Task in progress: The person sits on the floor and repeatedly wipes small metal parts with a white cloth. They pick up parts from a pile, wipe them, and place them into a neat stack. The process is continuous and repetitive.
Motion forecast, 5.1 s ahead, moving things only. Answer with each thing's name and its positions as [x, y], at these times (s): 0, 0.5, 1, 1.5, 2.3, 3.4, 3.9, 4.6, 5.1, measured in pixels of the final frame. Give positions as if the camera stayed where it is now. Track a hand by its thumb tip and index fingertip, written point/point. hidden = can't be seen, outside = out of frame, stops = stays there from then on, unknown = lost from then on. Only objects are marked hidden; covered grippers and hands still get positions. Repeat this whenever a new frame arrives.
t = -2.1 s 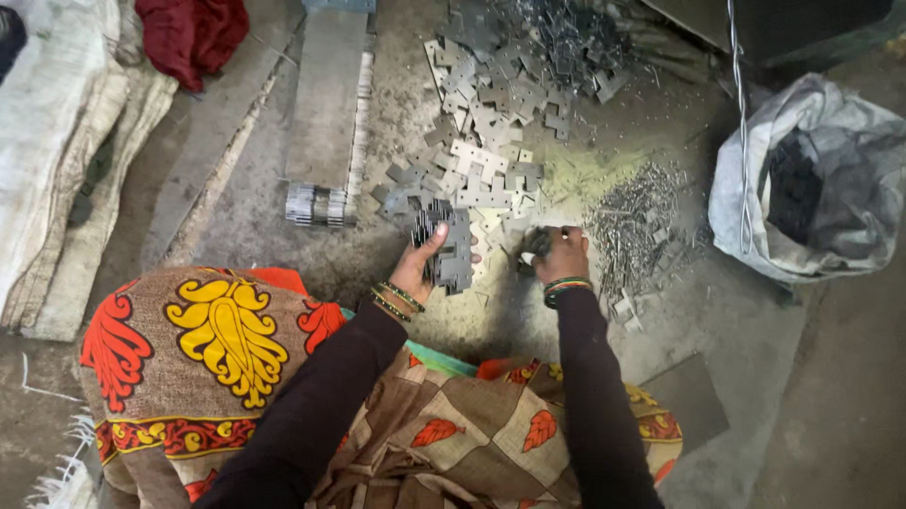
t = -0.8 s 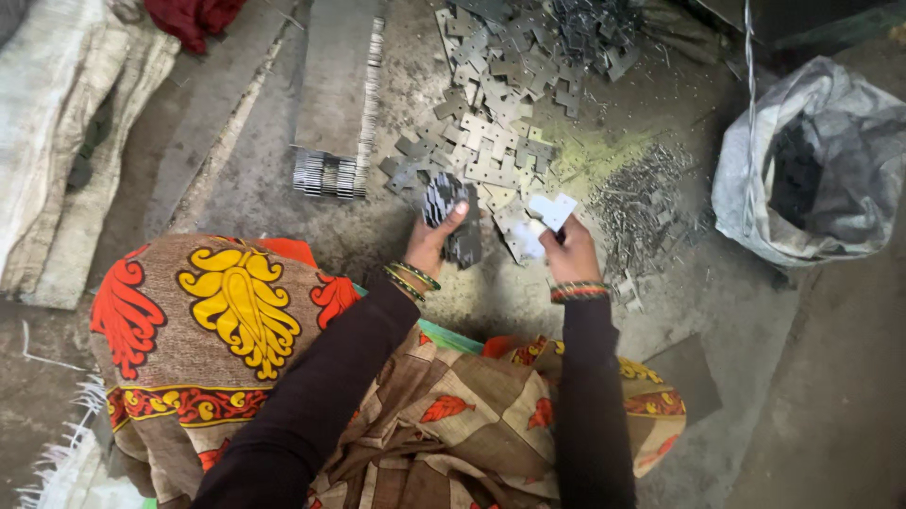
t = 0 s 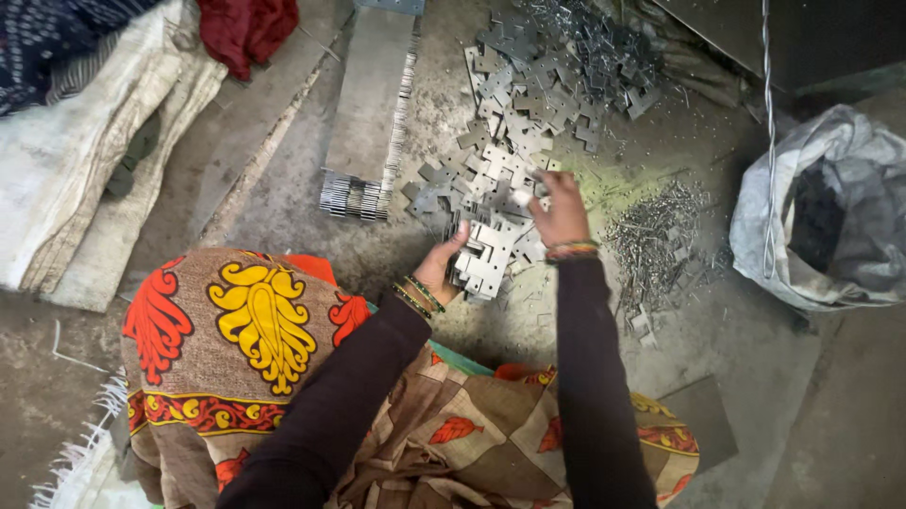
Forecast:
stack of metal hinge plates: [481, 256] [437, 239] [388, 270] [437, 280] [466, 295] [460, 295] [456, 249] [375, 4] outside
left hand: [461, 226]/[485, 233] [434, 215]/[453, 206] [411, 243]/[392, 222] [447, 268]/[421, 241] [442, 301]/[442, 251] [443, 303]/[442, 248] [441, 227]/[439, 200] [392, 67]/outside [392, 54]/outside
right hand: [529, 206]/[537, 180] [460, 290]/[466, 274] [509, 285]/[513, 278] [449, 305]/[467, 262] [483, 285]/[507, 245] [453, 317]/[491, 269] [460, 261]/[477, 204] [410, 64]/outside [418, 45]/outside

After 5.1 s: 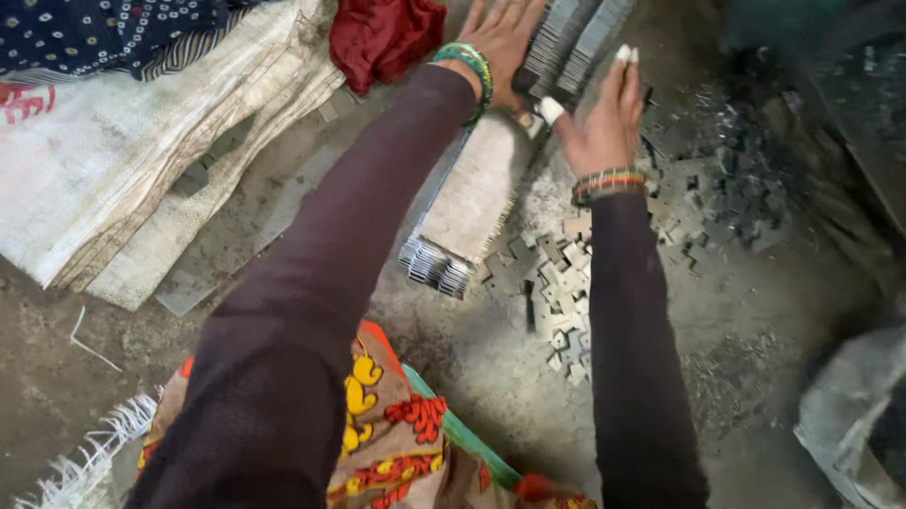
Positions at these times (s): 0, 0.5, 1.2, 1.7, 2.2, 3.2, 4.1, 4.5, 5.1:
stack of metal hinge plates: [552, 78] [525, 95] stops
stack of metal hinge plates: hidden hidden [502, 282] [524, 322] [520, 314] [478, 308] [501, 314] [511, 313] [500, 312]
left hand: [517, 114]/outside [540, 334]/[595, 229] [522, 273]/[524, 275] [531, 277]/[552, 293] [518, 270]/[539, 288] [489, 278]/[504, 285] [509, 277]/[521, 296] [527, 297]/[531, 308] [522, 296]/[524, 308]
right hand: [554, 121]/[620, 66] [547, 334]/[544, 299] [628, 281]/[631, 257] [592, 337]/[611, 318] [567, 298]/[594, 285] [546, 346]/[562, 348] [557, 381]/[569, 356] [605, 389]/[609, 371] [588, 378]/[613, 365]

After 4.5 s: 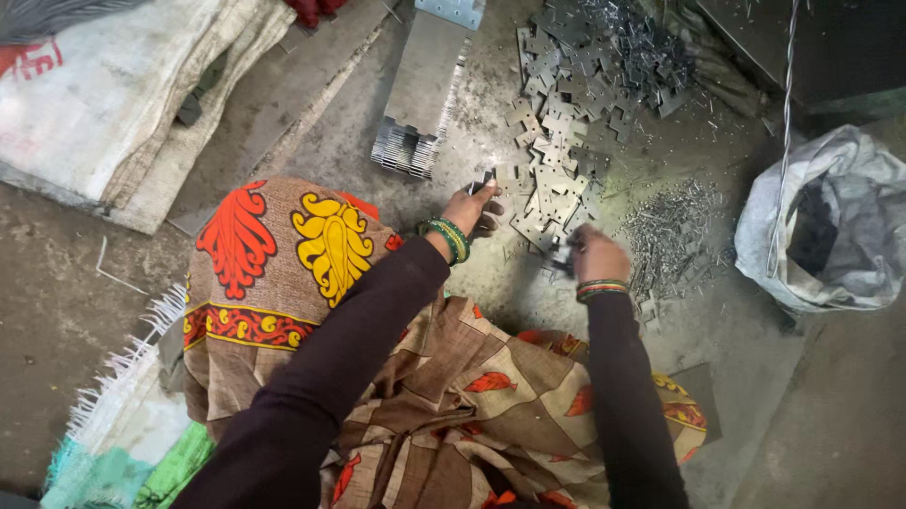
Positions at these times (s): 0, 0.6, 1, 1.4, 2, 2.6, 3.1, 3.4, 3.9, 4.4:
stack of metal hinge plates: [483, 202] [475, 211] [472, 207] [467, 210] [467, 212] [476, 247] [481, 227] [483, 222] [500, 221] [484, 204]
left hand: [492, 181]/[499, 197] [489, 190]/[494, 206] [485, 189]/[488, 205] [478, 192]/[481, 207] [480, 193]/[481, 210] [489, 204]/[493, 229] [491, 179]/[506, 212] [490, 178]/[506, 212] [498, 180]/[522, 217] [479, 165]/[496, 188]
right hand: [571, 248]/[570, 234] [559, 255]/[577, 239] [520, 288]/[509, 274] [528, 295]/[513, 277] [551, 293]/[540, 264] [534, 274]/[546, 244] [551, 233]/[558, 225] [548, 209]/[576, 200] [538, 196]/[537, 160] [518, 209]/[525, 175]

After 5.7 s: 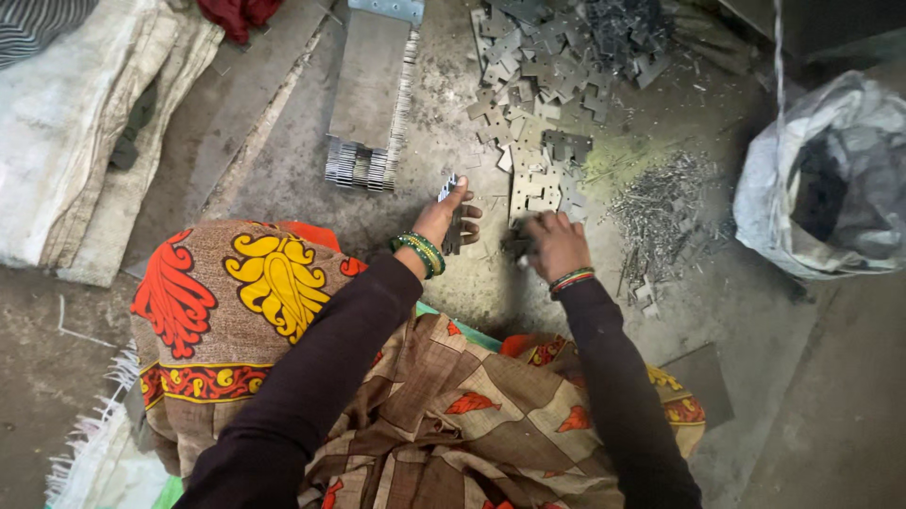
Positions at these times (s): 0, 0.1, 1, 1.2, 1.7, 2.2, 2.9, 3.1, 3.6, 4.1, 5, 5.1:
stack of metal hinge plates: [453, 215] [453, 213] [469, 219] [463, 222] [482, 237] [459, 216] [452, 206] [450, 210] [449, 210] [467, 212] [460, 201] [458, 192]
left hand: [462, 181]/[471, 197] [464, 183]/[470, 199] [471, 175]/[493, 202] [470, 176]/[488, 203] [483, 189]/[503, 224] [468, 181]/[478, 197] [461, 175]/[472, 187] [459, 176]/[469, 192] [454, 176]/[463, 193] [460, 174]/[484, 188] [457, 167]/[481, 178] [449, 162]/[470, 168]
right hand: [531, 259]/[530, 226] [543, 247]/[551, 225] [534, 248]/[570, 224] [552, 233]/[569, 227] [548, 211]/[565, 186] [534, 209]/[553, 200] [496, 224]/[515, 209] [500, 228]/[518, 210] [512, 213]/[530, 200] [531, 196]/[552, 185] [575, 160]/[579, 143] [549, 152]/[549, 142]

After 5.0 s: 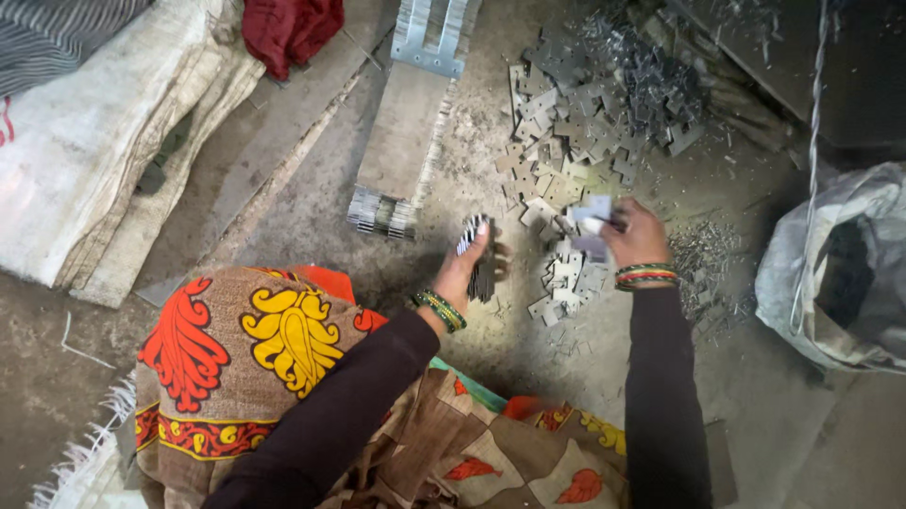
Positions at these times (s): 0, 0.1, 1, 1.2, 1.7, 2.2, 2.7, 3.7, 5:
stack of metal hinge plates: [478, 259] [477, 250] [488, 263] [487, 267] [489, 276] [500, 286] [501, 293] [499, 280] [499, 275]
left hand: [479, 227]/[501, 236] [471, 221]/[491, 226] [484, 228]/[509, 238] [492, 234]/[509, 239] [498, 245]/[512, 258] [501, 252]/[525, 257] [515, 259]/[529, 274] [515, 259]/[521, 260] [507, 250]/[503, 249]
right hand: [599, 225]/[605, 208] [574, 215]/[574, 203] [590, 235]/[630, 225] [589, 270]/[601, 262] [579, 285]/[594, 260] [598, 287]/[615, 272] [600, 280]/[606, 262] [611, 285]/[626, 269] [569, 300]/[571, 273]

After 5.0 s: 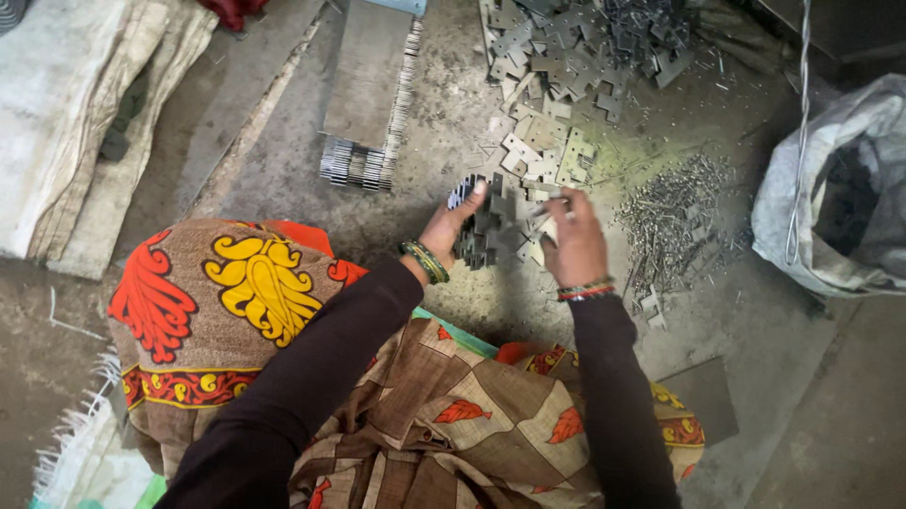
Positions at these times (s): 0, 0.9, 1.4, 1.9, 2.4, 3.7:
stack of metal hinge plates: [477, 222] [471, 222] [479, 219] [469, 206] [429, 198] [442, 187]
left hand: [482, 195]/[480, 196] [480, 193]/[494, 201] [477, 186]/[502, 186] [473, 184]/[486, 183] [427, 168]/[429, 168] [447, 163]/[452, 160]
right hand: [549, 242]/[548, 213] [551, 213]/[551, 206] [549, 234]/[564, 222] [530, 175]/[530, 144] [507, 194]/[519, 167] [523, 228]/[530, 193]

